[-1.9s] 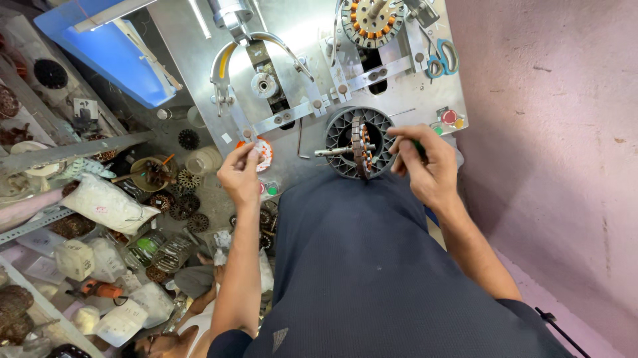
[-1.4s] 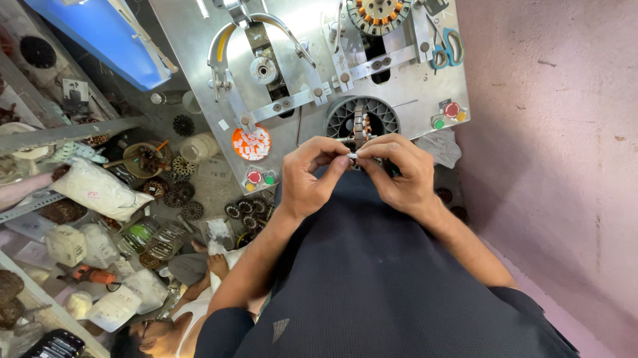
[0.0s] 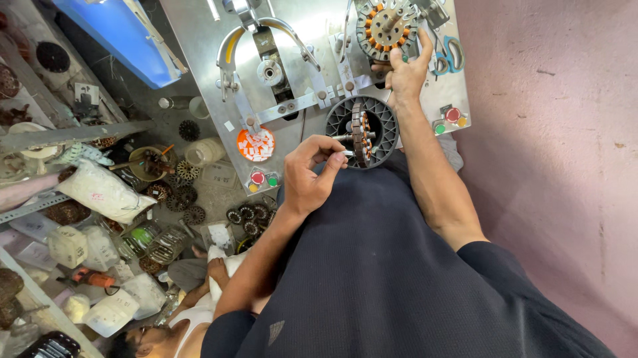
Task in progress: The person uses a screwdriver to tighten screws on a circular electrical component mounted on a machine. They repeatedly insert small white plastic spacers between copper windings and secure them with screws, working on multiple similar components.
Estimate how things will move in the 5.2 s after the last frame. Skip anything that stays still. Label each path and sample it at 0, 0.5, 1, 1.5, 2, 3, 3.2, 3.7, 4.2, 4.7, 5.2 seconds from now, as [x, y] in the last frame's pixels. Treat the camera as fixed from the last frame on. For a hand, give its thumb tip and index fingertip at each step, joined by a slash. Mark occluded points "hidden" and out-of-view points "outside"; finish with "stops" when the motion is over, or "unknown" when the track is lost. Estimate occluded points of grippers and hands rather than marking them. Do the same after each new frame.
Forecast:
green-handled screwdriver: [411, 62] [412, 57] [411, 52] [407, 44] [463, 119] hidden hidden hidden hidden hidden hidden
small white plastic spacer: [348, 153] [349, 153] [354, 154] [359, 156] [370, 148] hidden hidden hidden hidden hidden hidden
copper-wound stator with shaft: [387, 28] [388, 28] [392, 20] [394, 11] outside [432, 18] [431, 14] [432, 12] [438, 10] [444, 8] [445, 9]
curved metal winding arm: [348, 12] [348, 12] [348, 12] [348, 12] [348, 12] outside outside outside stops
left hand: [339, 152]/[340, 150] [340, 152]/[341, 150] [347, 152]/[346, 151] [352, 153]/[352, 152] [365, 147]/[366, 144] [466, 26]/[404, 42] [467, 17]/[400, 33] stops
right hand: [396, 49]/[419, 30] [403, 45]/[419, 38] [399, 39]/[416, 34] [395, 31]/[412, 23] [470, 91]/[472, 91] outside outside outside outside outside outside

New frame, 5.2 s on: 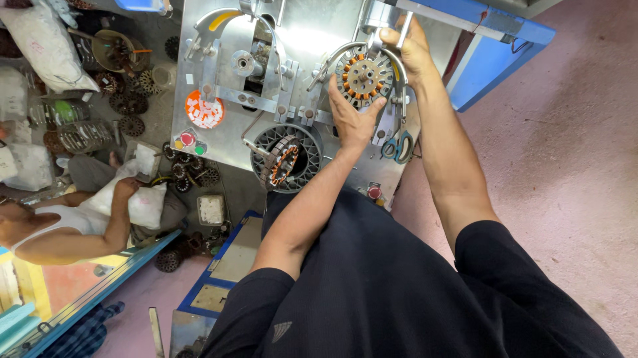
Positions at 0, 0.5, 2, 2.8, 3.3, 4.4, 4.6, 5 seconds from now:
green-handled screwdriver: hidden hidden hidden [259, 194] [242, 200] [267, 183] stops
small white plastic spacer: hidden hidden [237, 186] [230, 170] [220, 170] [259, 155] stops
copper-wound stator with shaft: [363, 78] [361, 80] [330, 47] [330, 47] hidden hidden hidden hidden
curved metal winding arm: [373, 46] [371, 50] [325, 4] [325, 4] hidden hidden hidden hidden
left hand: [383, 101]/[332, 76] [384, 103]/[333, 75] [227, 187]/[263, 192] [224, 173]/[230, 158] [214, 167]/[213, 163] [244, 149]/[260, 133] [244, 149]/[259, 133] [249, 144]/[259, 136]
right hand: [379, 34]/[392, 14] [379, 31]/[392, 15] [349, 178]/[369, 173] [237, 177]/[241, 168] [231, 174]/[230, 169] [263, 159]/[262, 159] stops

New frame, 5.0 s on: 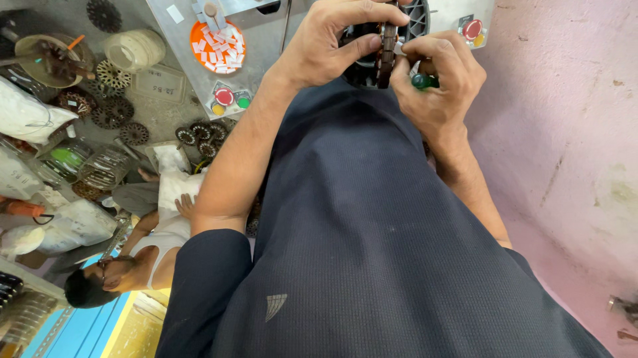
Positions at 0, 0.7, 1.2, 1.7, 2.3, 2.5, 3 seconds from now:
green-handled screwdriver: [423, 81] [438, 48] [419, 76] [424, 73] [421, 62] [450, 42] [448, 28]
left hand: [378, 40]/[398, 17] [381, 39]/[398, 15] [383, 44]/[404, 18] [384, 42]/[403, 20] [385, 43]/[402, 18] [380, 46]/[402, 16] [384, 58]/[405, 22]

